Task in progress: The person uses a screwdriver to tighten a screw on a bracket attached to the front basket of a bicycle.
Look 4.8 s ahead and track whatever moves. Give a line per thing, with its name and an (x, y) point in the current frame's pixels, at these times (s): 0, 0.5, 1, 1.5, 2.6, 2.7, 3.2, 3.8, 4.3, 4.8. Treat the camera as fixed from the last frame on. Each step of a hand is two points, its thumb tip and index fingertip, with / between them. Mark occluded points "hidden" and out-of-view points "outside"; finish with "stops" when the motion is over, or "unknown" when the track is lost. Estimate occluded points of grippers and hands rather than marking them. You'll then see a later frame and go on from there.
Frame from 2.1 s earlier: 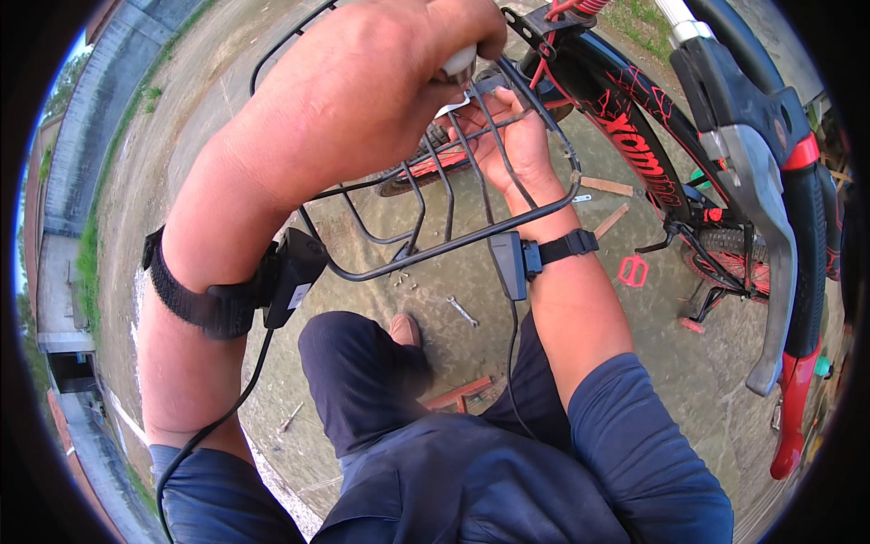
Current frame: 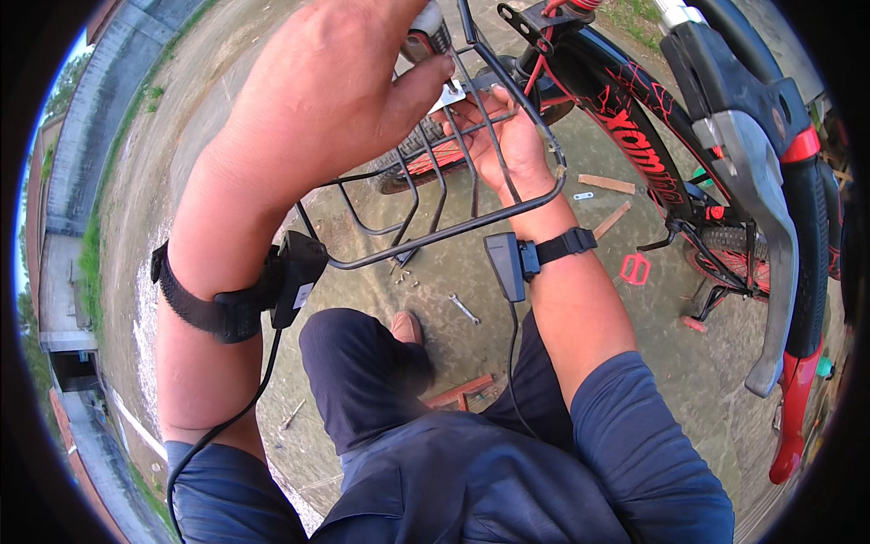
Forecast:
stars-and-stripes screwdriver: (431, 41) (428, 27) (420, 32) (415, 31) (415, 33) (412, 45) (418, 32) stops
left hand: (461, 56)/outside (452, 45)/outside (445, 40)/outside (444, 43)/outside (434, 51)/outside (446, 47)/outside (456, 41)/outside (447, 40)/outside stops

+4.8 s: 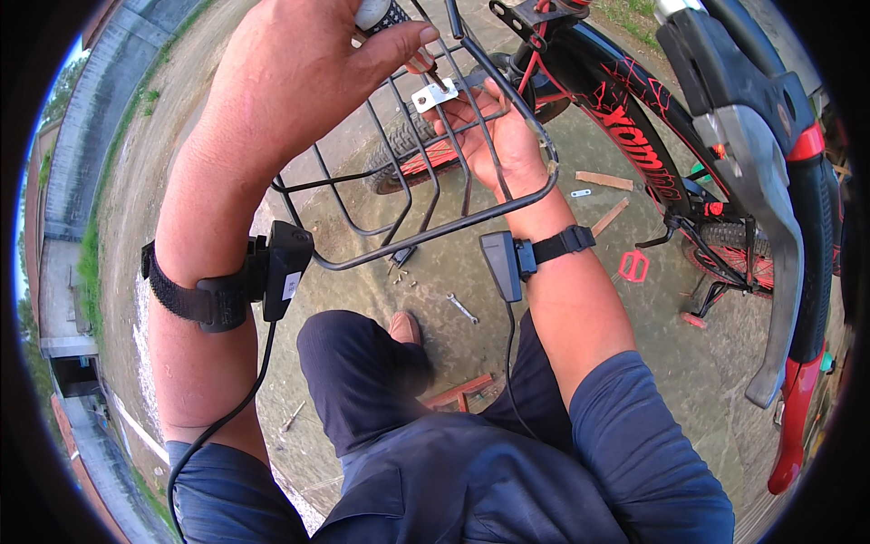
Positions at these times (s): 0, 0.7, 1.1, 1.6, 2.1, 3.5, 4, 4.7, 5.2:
stars-and-stripes screwdriver: (397, 29) (391, 31) (390, 31) (388, 30) hidden (383, 37) (373, 36) (259, 143) (297, 108)
left hand: (432, 35)/outside (423, 37)/outside (425, 38)/outside (407, 35)/outside unknown

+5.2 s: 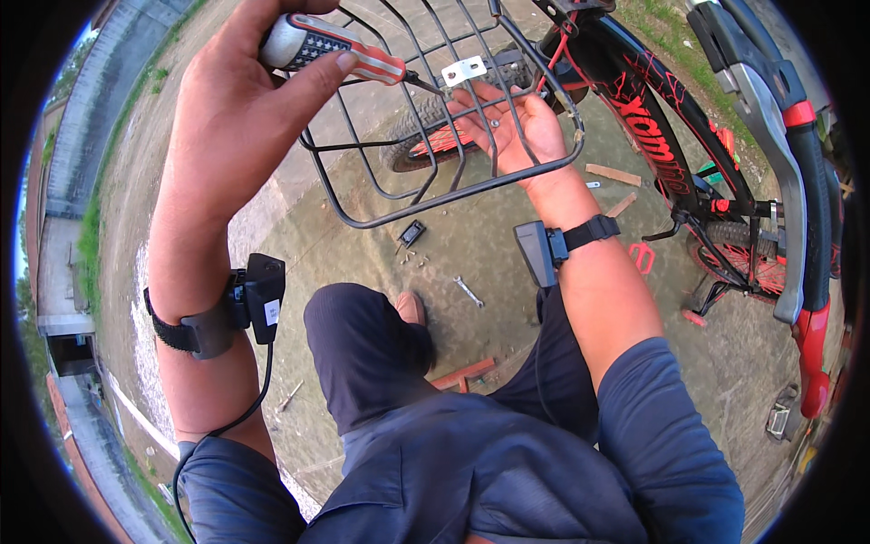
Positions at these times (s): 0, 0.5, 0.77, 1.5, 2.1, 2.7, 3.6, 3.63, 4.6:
stars-and-stripes screwdriver: (349, 57) (396, 39) (397, 39) (413, 36) (410, 27) (401, 21) (398, 21) (397, 21) (410, 21)
left hand: (350, 60)/(336, 6) (398, 51)/(397, 4) (399, 52)/(397, 7) (419, 55)/(427, 7) (414, 40)/outside (415, 31)/outside (405, 25)/outside (401, 26)/outside (432, 27)/outside
right hand: (513, 88)/(469, 84) (508, 76)/(457, 72) (505, 75)/(456, 71) stops

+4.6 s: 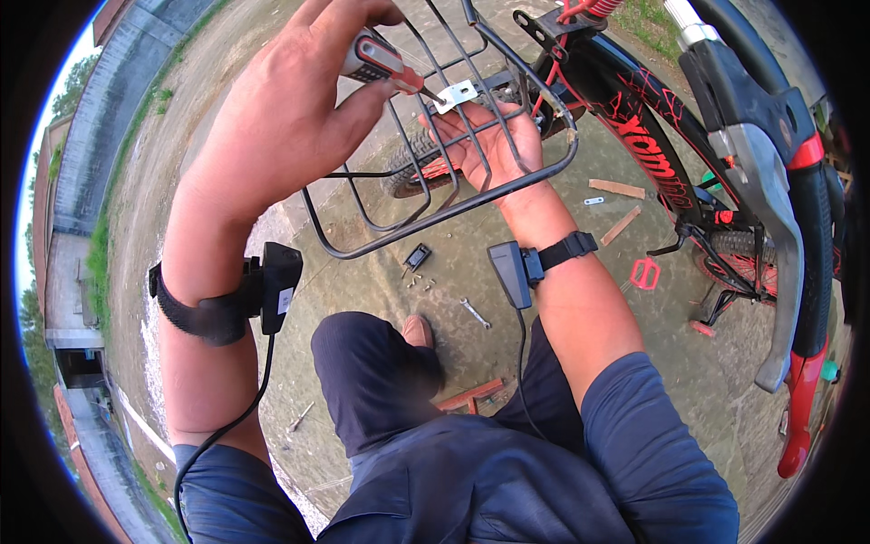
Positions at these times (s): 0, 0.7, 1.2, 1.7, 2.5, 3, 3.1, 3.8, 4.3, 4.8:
stars-and-stripes screwdriver: (386, 65) (384, 60) (379, 62) (377, 59) (377, 56) (375, 50) (372, 50) (192, 168) hidden hidden
left hand: (409, 70)/(399, 19) (396, 61)/(384, 9) (378, 56)/(373, 8) (378, 61)/(382, 5) (386, 49)/outside (376, 32)/outside (371, 28)/outside (162, 62)/(175, 39) (434, 113)/(418, 98) (432, 105)/(426, 102)

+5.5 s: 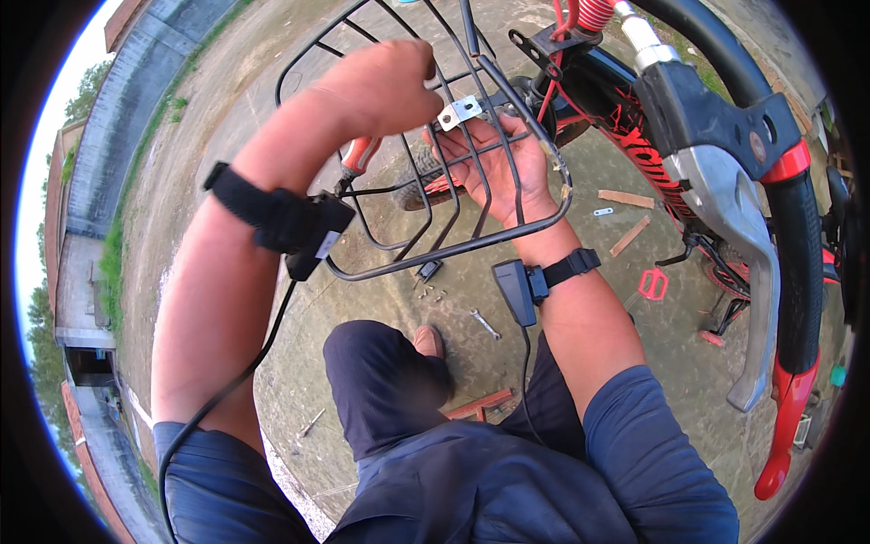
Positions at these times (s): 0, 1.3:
stars-and-stripes screwdriver: (357, 156) (372, 86)
left hand: (426, 98)/(419, 74) (369, 61)/(357, 37)

